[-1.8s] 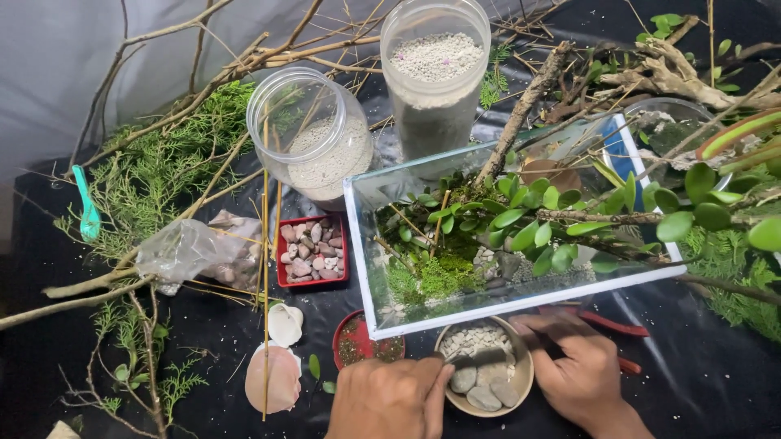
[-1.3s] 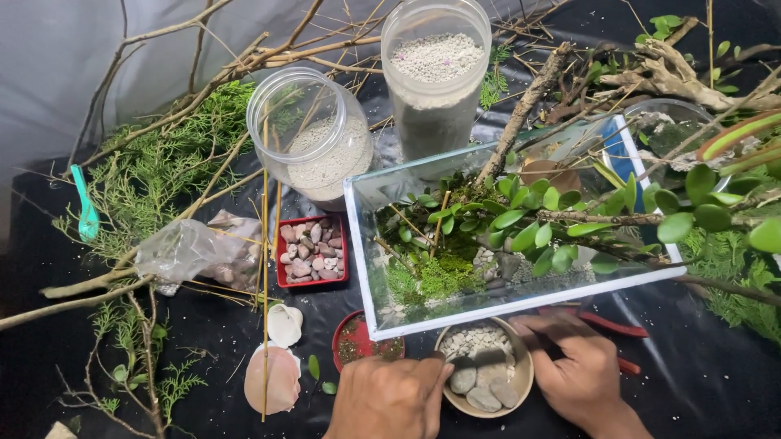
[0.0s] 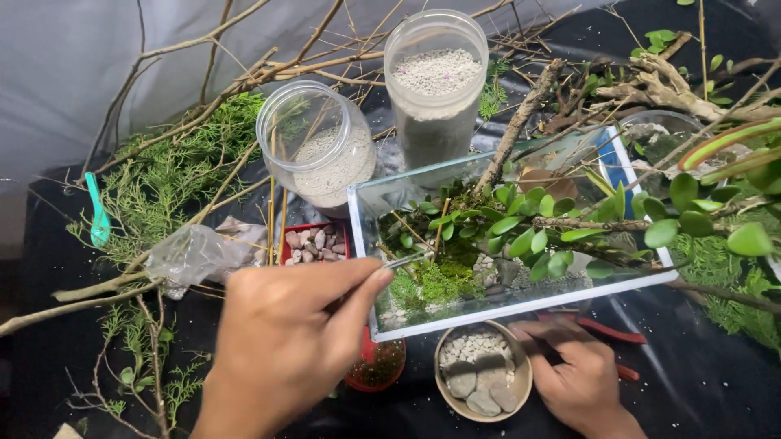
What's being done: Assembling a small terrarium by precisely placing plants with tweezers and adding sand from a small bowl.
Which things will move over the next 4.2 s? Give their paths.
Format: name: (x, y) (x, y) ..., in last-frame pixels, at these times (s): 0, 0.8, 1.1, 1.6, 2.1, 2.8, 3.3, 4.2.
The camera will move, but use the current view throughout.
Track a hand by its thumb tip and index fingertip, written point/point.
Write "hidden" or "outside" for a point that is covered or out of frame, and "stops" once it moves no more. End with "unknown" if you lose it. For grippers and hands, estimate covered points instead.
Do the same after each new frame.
metal tweezers: (400, 261) hidden hidden hidden (441, 407) hidden hidden (395, 255)
left hand: (387, 279)/(380, 292) (408, 242)/(404, 264) (437, 232)/(418, 255) (401, 278)/(379, 305) (461, 402)/(437, 402) (421, 370)/(431, 350) (419, 367)/(431, 350) (353, 271)/(362, 276)

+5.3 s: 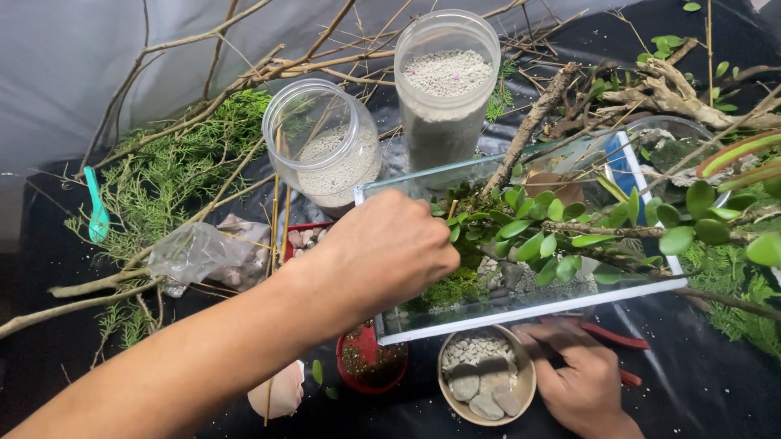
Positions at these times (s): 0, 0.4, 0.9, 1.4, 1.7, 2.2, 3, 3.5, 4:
metal tweezers: hidden hidden hidden (475, 364) (462, 356) (470, 361) (478, 365) (408, 289) (428, 244)
left hand: (448, 252)/(403, 267) (445, 248)/(408, 267) (425, 296)/(407, 306) (457, 383)/(454, 376) (447, 366)/(433, 374) (443, 382)/(444, 383) (438, 376)/(452, 376) (387, 302)/(392, 292) (384, 261)/(391, 266)

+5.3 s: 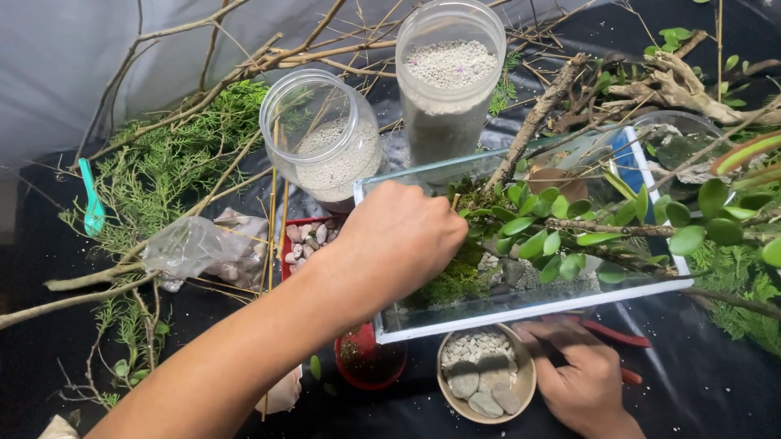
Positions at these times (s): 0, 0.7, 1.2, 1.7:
metal tweezers: hidden (467, 415) (470, 359) (468, 352)
left hand: (447, 227)/(414, 250) (411, 376)/(416, 387) (459, 368)/(445, 383) (458, 367)/(440, 382)

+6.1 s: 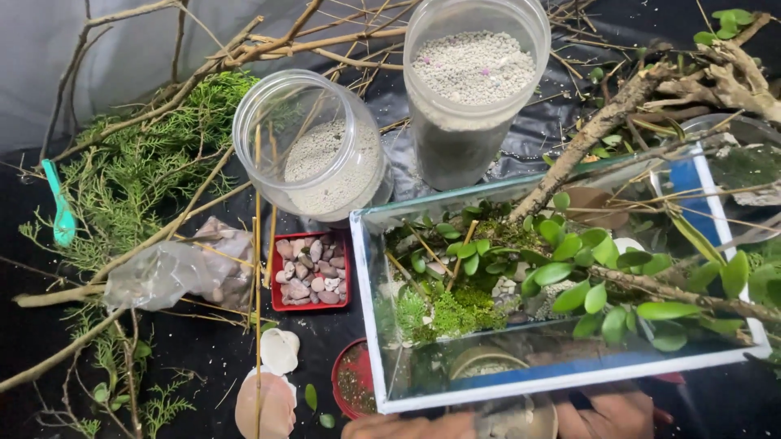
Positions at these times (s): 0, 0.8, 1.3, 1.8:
left hand: (476, 411)/(468, 406) (460, 416)/(485, 391) (483, 422)/outside (380, 384)/(371, 381)
right hand: (561, 353)/(549, 360) (556, 377)/(556, 387) (551, 374)/(560, 393) (549, 374)/(554, 397)

